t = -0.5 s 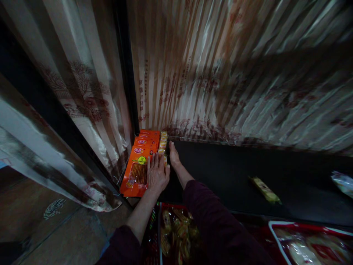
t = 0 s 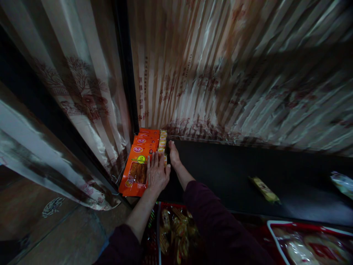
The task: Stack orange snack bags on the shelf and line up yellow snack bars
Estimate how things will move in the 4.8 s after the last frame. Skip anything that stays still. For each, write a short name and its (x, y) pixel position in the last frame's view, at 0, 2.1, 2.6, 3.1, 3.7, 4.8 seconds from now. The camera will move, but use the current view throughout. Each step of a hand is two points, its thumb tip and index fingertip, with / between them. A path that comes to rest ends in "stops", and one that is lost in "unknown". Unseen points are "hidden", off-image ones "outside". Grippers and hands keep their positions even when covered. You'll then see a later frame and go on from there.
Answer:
yellow snack bar: hidden hidden hidden (183, 233) (185, 236) (194, 248)
left hand: (167, 165)/(163, 154) (176, 232)/(178, 225) (181, 236)/(178, 233) (180, 236)/(178, 231) (185, 240)/(180, 236) (191, 249)/(189, 243)

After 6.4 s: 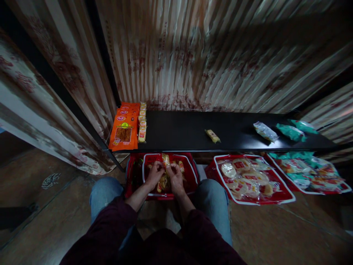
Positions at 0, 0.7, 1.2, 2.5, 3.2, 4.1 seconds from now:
yellow snack bar: (166, 161) (163, 160) (162, 161) (157, 147) (147, 140) (142, 137)
left hand: (165, 170)/(163, 166) (163, 164)/(161, 164) (162, 164)/(162, 165) (155, 151)/(156, 151) (145, 145)/(144, 145) (142, 141)/(141, 137)
right hand: (168, 166)/(170, 167) (163, 170)/(165, 166) (165, 171)/(165, 167) (157, 155)/(158, 151) (149, 147)/(150, 144) (147, 140)/(146, 137)

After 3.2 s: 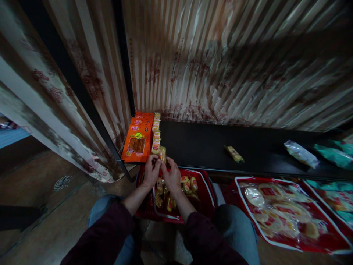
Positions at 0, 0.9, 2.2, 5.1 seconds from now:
yellow snack bar: (162, 155) (156, 151) (155, 141) (155, 151)
left hand: (160, 160)/(159, 160) (156, 155)/(155, 151) (158, 152)/(153, 141) (178, 191)/(176, 183)
right hand: (164, 163)/(165, 159) (161, 154)/(159, 150) (162, 131)/(160, 130) unknown

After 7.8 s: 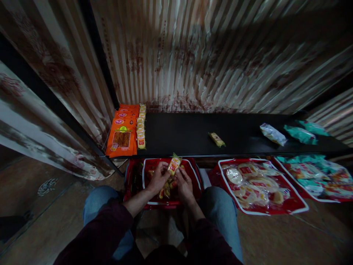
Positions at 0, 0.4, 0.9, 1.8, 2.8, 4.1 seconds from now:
yellow snack bar: (174, 165) (172, 154) (173, 149) (166, 144) (164, 139) (161, 122)
left hand: (172, 172)/(169, 168) (169, 162)/(168, 159) (170, 157)/(170, 153) (165, 148)/(166, 147) (162, 142)/(163, 142) (162, 128)/(161, 124)
right hand: (177, 170)/(176, 166) (175, 160)/(174, 157) (174, 154)/(175, 152) (168, 156)/(169, 151) (164, 149)/(167, 140) (163, 128)/(163, 127)

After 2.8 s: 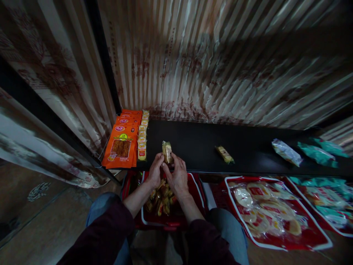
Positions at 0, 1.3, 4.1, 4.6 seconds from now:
yellow snack bar: (167, 152) (165, 133) (151, 117) (151, 117)
left hand: (165, 156)/(166, 155) (165, 139)/(164, 134) (165, 143)/(169, 142) (170, 188)/(175, 184)
right hand: (166, 163)/(170, 154) (166, 139)/(166, 137) (165, 143)/(161, 142) (172, 184)/(168, 171)

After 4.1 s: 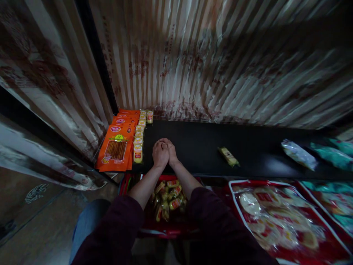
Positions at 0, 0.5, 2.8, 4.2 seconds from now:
left hand: (164, 146)/(168, 144) (168, 195)/(174, 190) (163, 204)/(161, 200) (171, 214)/(166, 206)
right hand: (164, 146)/(159, 144) (170, 190)/(167, 176) unknown

